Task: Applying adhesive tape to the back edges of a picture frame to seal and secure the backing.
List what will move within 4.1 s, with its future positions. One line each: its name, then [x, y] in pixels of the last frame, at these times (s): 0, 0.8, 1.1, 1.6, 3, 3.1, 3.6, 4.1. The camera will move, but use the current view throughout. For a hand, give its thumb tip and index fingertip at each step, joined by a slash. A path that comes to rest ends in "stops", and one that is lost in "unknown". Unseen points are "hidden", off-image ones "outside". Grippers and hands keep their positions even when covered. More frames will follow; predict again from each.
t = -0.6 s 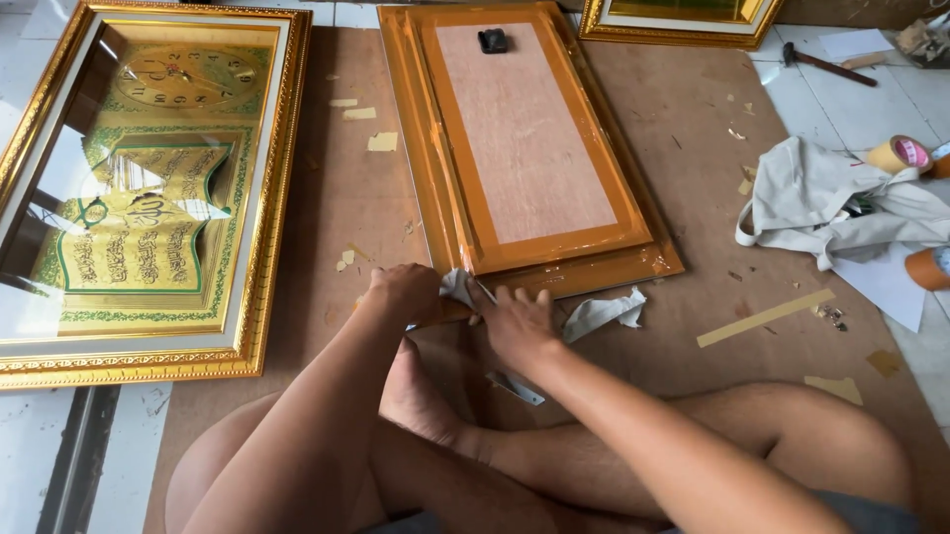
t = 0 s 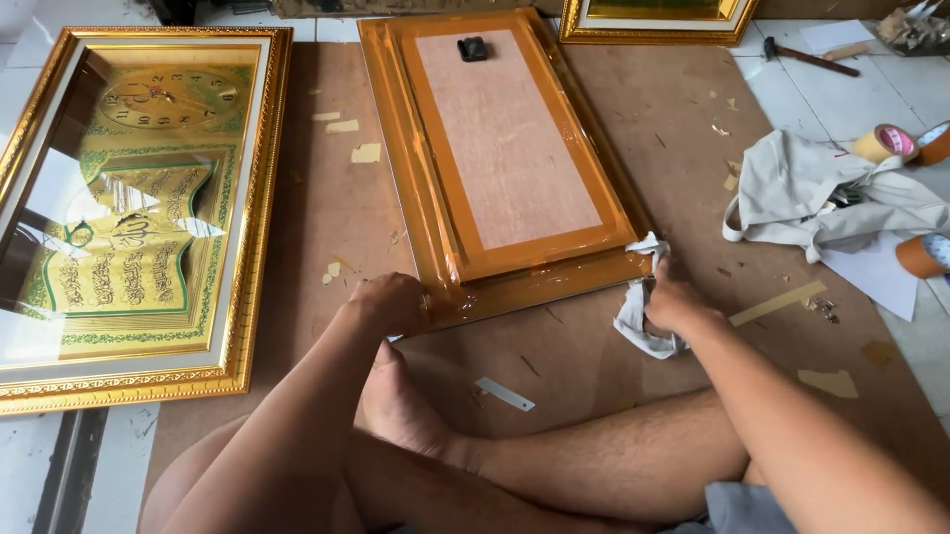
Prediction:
roll of brown tape: [396, 331] [390, 325] [390, 327] [389, 329] [406, 318] [407, 322] [514, 352] [517, 368]
small metal cutter blade: [505, 393] [480, 387] [473, 353] [418, 298] [489, 369] [528, 401] stops
left hand: [412, 313]/[420, 304] [410, 323]/[399, 306] [400, 320]/[398, 304] [391, 324]/[413, 288] [409, 327]/[415, 288] [417, 324]/[423, 294] [520, 390]/[517, 370] [446, 248]/[411, 239]
right hand: [650, 306]/[670, 259] [494, 402]/[491, 379] [473, 363]/[483, 364] [423, 310]/[432, 316] [483, 381]/[496, 379] [515, 392]/[530, 382] [606, 284]/[610, 279] [647, 225]/[659, 234]

